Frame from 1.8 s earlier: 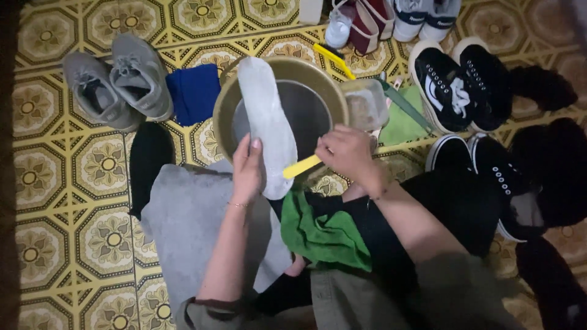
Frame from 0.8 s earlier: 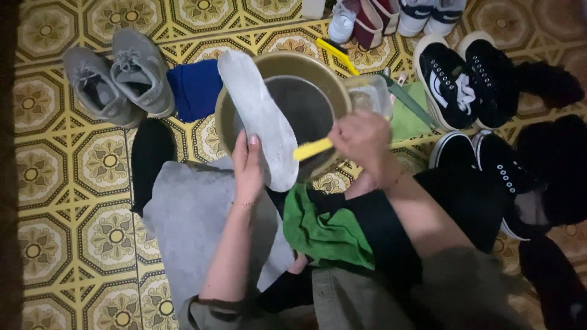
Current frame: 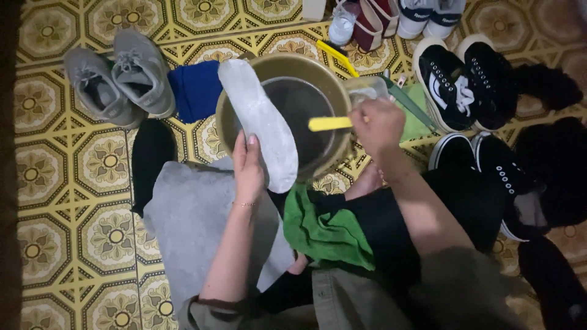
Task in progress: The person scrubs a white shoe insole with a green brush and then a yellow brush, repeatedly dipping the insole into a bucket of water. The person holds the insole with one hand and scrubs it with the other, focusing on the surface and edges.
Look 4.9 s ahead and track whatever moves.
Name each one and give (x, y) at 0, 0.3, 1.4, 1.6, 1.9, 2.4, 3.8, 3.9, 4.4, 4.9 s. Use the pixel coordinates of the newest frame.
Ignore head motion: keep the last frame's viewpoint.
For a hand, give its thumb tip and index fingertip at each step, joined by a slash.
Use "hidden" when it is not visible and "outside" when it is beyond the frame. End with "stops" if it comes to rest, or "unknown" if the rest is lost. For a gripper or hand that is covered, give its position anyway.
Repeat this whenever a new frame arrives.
white-gray shoe insole: (260, 126) (273, 126) (310, 129) (302, 138) (299, 137) (310, 137) (312, 141) (314, 138) (311, 134) (275, 126)
yellow scrub brush: (335, 123) (306, 124) (309, 155) (308, 150) (297, 176) (314, 134) (313, 157) (324, 139) (302, 175) (302, 161)
left hand: (252, 137)/(251, 121) (263, 135)/(260, 125) (276, 137)/(309, 142) (276, 140)/(308, 142) (272, 135)/(307, 134) (276, 134)/(314, 132) (293, 158)/(299, 134) (295, 157)/(303, 130) (281, 145)/(307, 141) (248, 144)/(274, 133)
right hand: (351, 109)/(359, 120) (304, 145)/(306, 140) (321, 131)/(332, 143) (321, 129)/(331, 140) (308, 145)/(320, 155) (328, 119)/(336, 129) (316, 137)/(327, 145) (336, 118)/(344, 128) (311, 144)/(323, 154) (318, 137)/(325, 151)

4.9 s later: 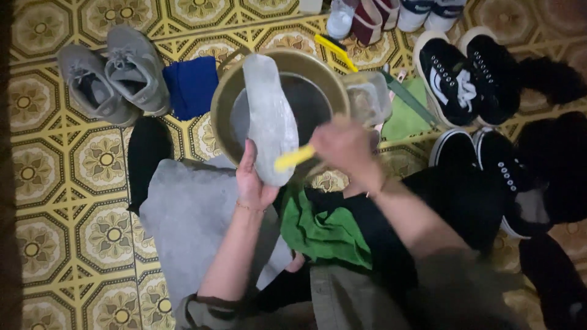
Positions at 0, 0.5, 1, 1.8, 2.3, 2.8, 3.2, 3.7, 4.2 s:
white-gray shoe insole: (271, 120) (252, 105) (258, 112) (270, 89) (287, 107) (285, 129) (254, 131) (300, 116) (293, 85)
yellow scrub brush: (300, 156) (309, 136) (295, 171) (338, 91) stops
left hand: (244, 139)/(271, 127) (237, 133)/(266, 116) (235, 133)/(262, 117) (268, 125)/(263, 115) (264, 132)/(270, 104) (249, 125)/(246, 129) (236, 115)/(235, 120) (274, 127)/(274, 125) (268, 108)/(267, 101)
right hand: (315, 131)/(323, 145) (324, 120)/(333, 132) (311, 138)/(318, 149) (361, 78)/(364, 96) stops

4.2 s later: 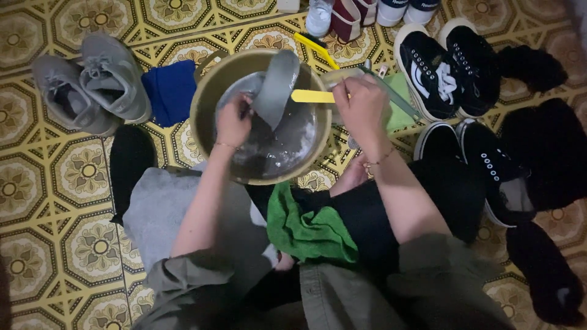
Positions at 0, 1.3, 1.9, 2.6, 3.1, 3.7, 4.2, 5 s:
white-gray shoe insole: (275, 89) (250, 105) (234, 118) (227, 99) (228, 104) (234, 107) (235, 107) (231, 111)
yellow scrub brush: (319, 96) (274, 138) (329, 71) (316, 14) (333, 60) (333, 61) (334, 56) (267, 186)
small white jar: (318, 20) (318, 20) (318, 20) (316, 15) (336, 61) (341, 70) (341, 68) (333, 59)
left hand: (251, 113)/(250, 106) (244, 129)/(238, 118) (211, 126)/(243, 111) (207, 114)/(236, 93) (205, 114)/(236, 98) stops
right hand: (341, 81)/(347, 100) (279, 153)/(282, 150) (332, 86)/(337, 88) (329, 21)/(327, 14) (349, 62)/(349, 64) (343, 71)/(352, 72) (345, 70)/(357, 70) (284, 177)/(254, 139)

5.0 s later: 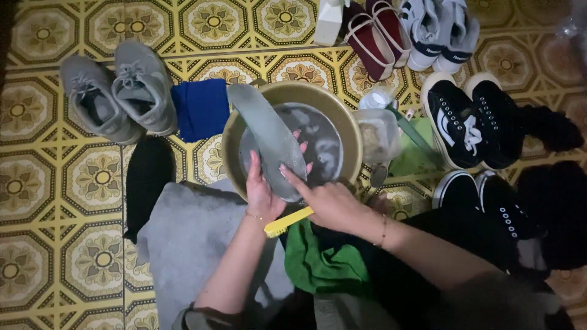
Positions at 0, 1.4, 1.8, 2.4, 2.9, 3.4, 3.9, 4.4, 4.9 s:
white-gray shoe insole: (271, 142) (285, 115) (281, 119) (291, 132) (299, 125) (294, 131) (280, 130) (279, 137) (280, 126)
yellow scrub brush: (293, 219) (311, 166) (308, 179) (326, 143) (308, 178) (326, 146) (311, 185) (320, 173) (318, 179)
left hand: (249, 144)/(281, 131) (281, 164)/(298, 153) (277, 159)/(301, 151) (279, 159)/(308, 153) (274, 157)/(306, 155) (271, 153)/(303, 149) (255, 157)/(288, 146) (255, 156)/(287, 146) (268, 160)/(288, 148)
right hand: (310, 211)/(286, 170) (324, 152)/(341, 172) (327, 153)/(342, 171) (338, 129)/(346, 150) (323, 155)/(337, 169) (338, 133)/(350, 152) (326, 160)/(340, 174) (332, 154)/(342, 165) (335, 156)/(346, 162)

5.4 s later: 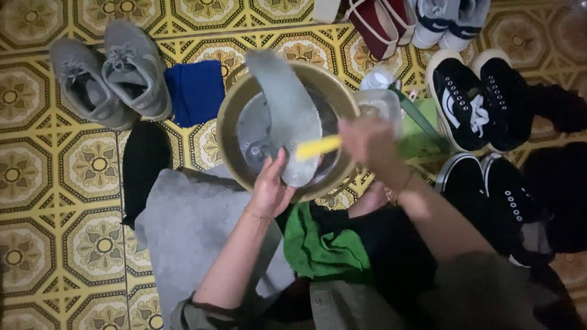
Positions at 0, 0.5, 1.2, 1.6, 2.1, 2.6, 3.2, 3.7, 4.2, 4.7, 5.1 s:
white-gray shoe insole: (290, 116) (307, 111) (315, 138) (317, 140) (326, 142) (328, 149) (330, 147) (325, 149) (327, 149) (328, 157) (326, 138)
yellow scrub brush: (324, 145) (339, 120) (330, 126) (318, 152) (324, 154) (328, 137) (334, 132) (318, 153) (325, 143) (316, 164) (324, 140)
left hand: (282, 149)/(292, 136) (293, 147)/(298, 132) (276, 141)/(315, 143) (277, 143)/(320, 163) (290, 150)/(327, 168) (289, 153)/(325, 170) (288, 150)/(327, 165) (287, 146)/(328, 161) (288, 151)/(326, 161) (289, 150)/(327, 163) (288, 148)/(325, 152)
right hand: (341, 130)/(344, 131) (350, 111)/(360, 127) (344, 117)/(358, 131) (332, 127)/(348, 140) (338, 124)/(343, 133) (341, 106)/(348, 112) (345, 104)/(355, 112) (330, 121)/(341, 129) (338, 114)/(347, 123) (318, 129)/(335, 140) (328, 125)/(347, 127)

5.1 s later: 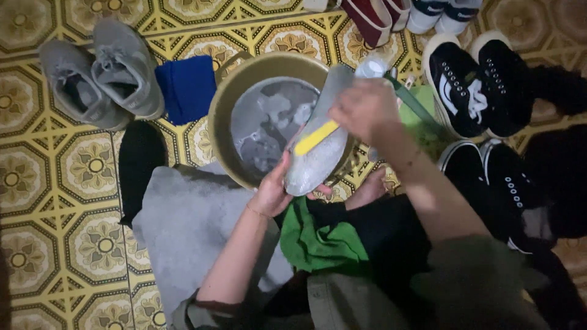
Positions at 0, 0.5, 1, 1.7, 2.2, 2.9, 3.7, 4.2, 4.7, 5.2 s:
white-gray shoe insole: (322, 133) (311, 127) (302, 117) (302, 115) (310, 113) (305, 119) (290, 170) (294, 177) (289, 178) (296, 178)
yellow scrub brush: (321, 135) (308, 160) (331, 113) (348, 103) (320, 138) (334, 89) (314, 146) (327, 114) (317, 141) (325, 112)
left hand: (283, 145)/(321, 147) (279, 152)/(289, 134) (277, 150)/(281, 126) (272, 149)/(280, 125) (280, 152)/(288, 125) (281, 153)/(291, 132) (269, 145)/(296, 137) (284, 154)/(296, 131) (275, 146)/(305, 143) (276, 145)/(305, 140)
right hand: (325, 119)/(343, 121) (324, 130)/(338, 139) (347, 104)/(354, 108) (359, 95)/(368, 103) (337, 113)/(346, 121) (328, 117)/(328, 118) (329, 122)/(340, 136) (339, 109)/(352, 117) (334, 113)/(343, 127) (340, 99)/(353, 111)

